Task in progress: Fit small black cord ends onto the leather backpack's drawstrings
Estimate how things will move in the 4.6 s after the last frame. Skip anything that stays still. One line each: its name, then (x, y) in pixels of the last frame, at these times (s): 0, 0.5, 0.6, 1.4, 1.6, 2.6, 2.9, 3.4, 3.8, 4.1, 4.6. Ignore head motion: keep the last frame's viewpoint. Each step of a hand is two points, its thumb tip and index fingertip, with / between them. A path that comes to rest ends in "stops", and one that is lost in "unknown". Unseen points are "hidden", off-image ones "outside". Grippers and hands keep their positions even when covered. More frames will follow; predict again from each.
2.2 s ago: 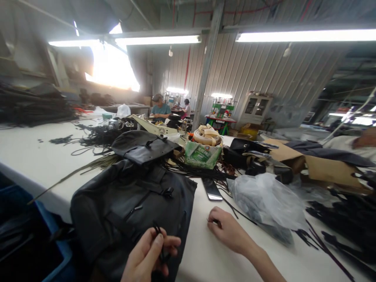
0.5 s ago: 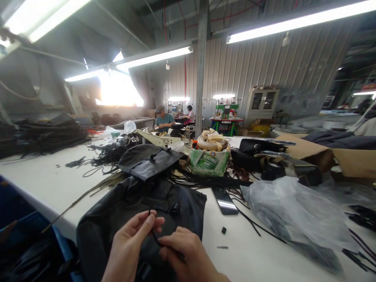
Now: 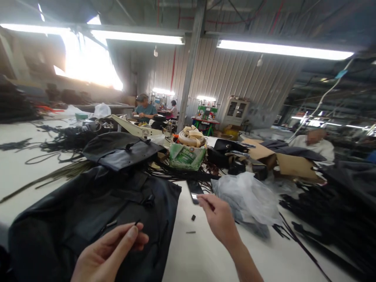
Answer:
short black drawstring cord: (137, 225) (148, 235) (150, 237) (141, 227) (132, 227) (179, 199) (155, 222) (154, 223) (157, 215) (158, 203) (156, 220)
small black cord end: (193, 218) (194, 215) (188, 215) (152, 221) (146, 220) (137, 220) (146, 222) (145, 223) stops
right hand: (197, 201)/(193, 203) (193, 218)/(191, 218) (187, 216)/(187, 216) (152, 224)/(156, 220) (148, 229)/(152, 223) (166, 207)/(160, 206) (150, 225)/(145, 216) (150, 224)/(144, 219) (152, 221)/(154, 209) (166, 209)/(158, 202) (158, 221)/(150, 218)

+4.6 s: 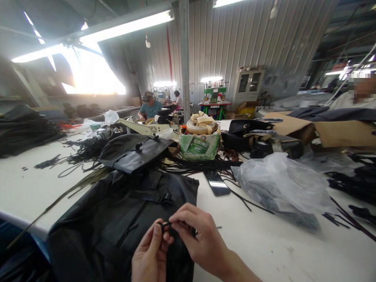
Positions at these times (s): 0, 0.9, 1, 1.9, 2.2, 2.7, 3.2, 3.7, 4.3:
short black drawstring cord: (173, 224) (170, 227) (170, 224) (167, 229) (166, 229) (167, 229) (167, 230) (175, 225) (169, 230)
left hand: (165, 226)/(159, 223) (164, 227)/(163, 223) (163, 228)/(163, 225) (164, 229)/(164, 226) (163, 227)/(164, 227) (164, 230)/(164, 225) (162, 228)/(165, 225) (165, 228)/(168, 227) (163, 227)/(166, 223)
right hand: (176, 225)/(167, 223) (177, 227)/(170, 228) (177, 227)/(168, 226) (172, 230)/(167, 232) (172, 231)/(167, 233) (173, 231)/(167, 233) (175, 231)/(167, 234) (174, 231)/(164, 232) (171, 226)/(160, 223)

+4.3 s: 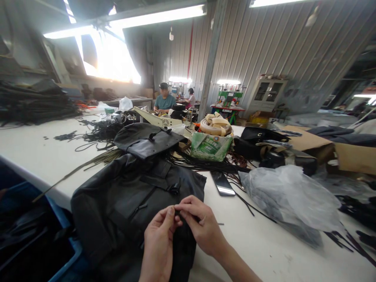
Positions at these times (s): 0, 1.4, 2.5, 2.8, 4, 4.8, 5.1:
short black drawstring cord: (180, 214) (190, 217) stops
left hand: (177, 209)/(176, 208) (178, 209)/(175, 208) (182, 212)/(179, 211) stops
right hand: (182, 211)/(172, 206) (184, 214)/(178, 211) (185, 212)/(183, 216) (185, 215)/(181, 215) (185, 218)/(181, 218) stops

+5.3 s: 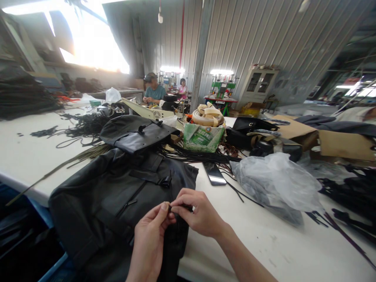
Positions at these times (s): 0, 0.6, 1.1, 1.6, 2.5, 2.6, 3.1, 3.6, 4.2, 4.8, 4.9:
short black drawstring cord: (183, 208) (183, 208) (182, 209) (180, 207) (190, 217) (190, 217) (180, 218) stops
small metal pin: (212, 213) (212, 213) (212, 213) (212, 213) (212, 213) (209, 213) (175, 214) (176, 212) (173, 209) stops
right hand: (174, 208)/(171, 211) (175, 208)/(174, 212) (174, 210)/(172, 211) (172, 208)/(170, 206) (218, 211)/(213, 212) (215, 212)/(212, 216) (185, 217)/(176, 215) (184, 215)/(175, 213) (182, 214)/(176, 219) stops

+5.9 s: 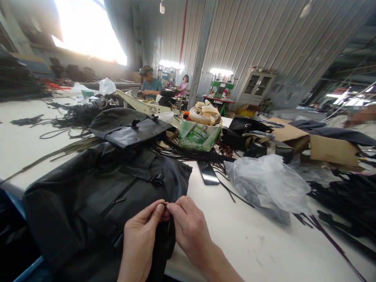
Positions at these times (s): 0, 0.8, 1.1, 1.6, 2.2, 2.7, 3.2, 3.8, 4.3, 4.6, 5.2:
short black drawstring cord: (169, 220) (168, 217) (167, 216) (165, 214) (163, 211) (164, 213) (164, 211) (161, 210) (161, 209) (183, 216) (203, 225)
small black cord end: (165, 205) (164, 208) (163, 207) (164, 208) (160, 209) (160, 213) (161, 211) (161, 213) (163, 213) (183, 224) (199, 225)
left hand: (166, 206)/(162, 201) (163, 207)/(162, 204) (163, 207)/(161, 203) (163, 208)/(163, 205) (159, 207)/(164, 213) (158, 210)/(163, 212) (162, 210)/(163, 224) (159, 211)/(163, 216) (160, 211)/(167, 211) (185, 225)/(184, 242) (193, 223)/(197, 233)
right hand: (173, 212)/(166, 213) (172, 210)/(165, 202) (170, 211)/(162, 207) (169, 212)/(160, 205) (169, 213)/(162, 204) (169, 215)/(162, 204) (167, 213)/(161, 204) (164, 218)/(160, 207) (172, 218)/(163, 215) (187, 230)/(180, 220) (200, 227)/(195, 223)

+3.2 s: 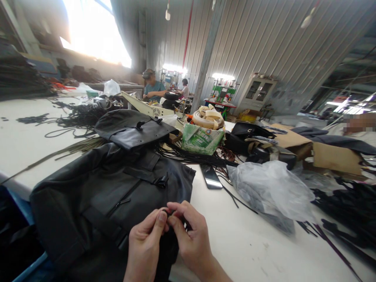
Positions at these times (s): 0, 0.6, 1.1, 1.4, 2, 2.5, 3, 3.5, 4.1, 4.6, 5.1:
short black drawstring cord: (170, 214) (167, 213) (167, 213) (189, 220) (208, 231) (204, 230) stops
small black cord end: (167, 215) (167, 216) (168, 216) (189, 228) (204, 229) stops
left hand: (168, 213)/(168, 227) (165, 214)/(168, 219) (165, 214)/(171, 215) (191, 230)/(190, 247) (198, 228)/(201, 238) (195, 228)/(199, 241) (195, 232)/(200, 243) (193, 232)/(201, 243) (192, 232)/(200, 242) (195, 231)/(200, 243) (193, 234)/(202, 241)
right hand: (173, 216)/(168, 207) (170, 222)/(167, 210) (177, 222)/(169, 218) (193, 234)/(187, 224) (205, 232)/(200, 228) (208, 232)/(200, 226) stops

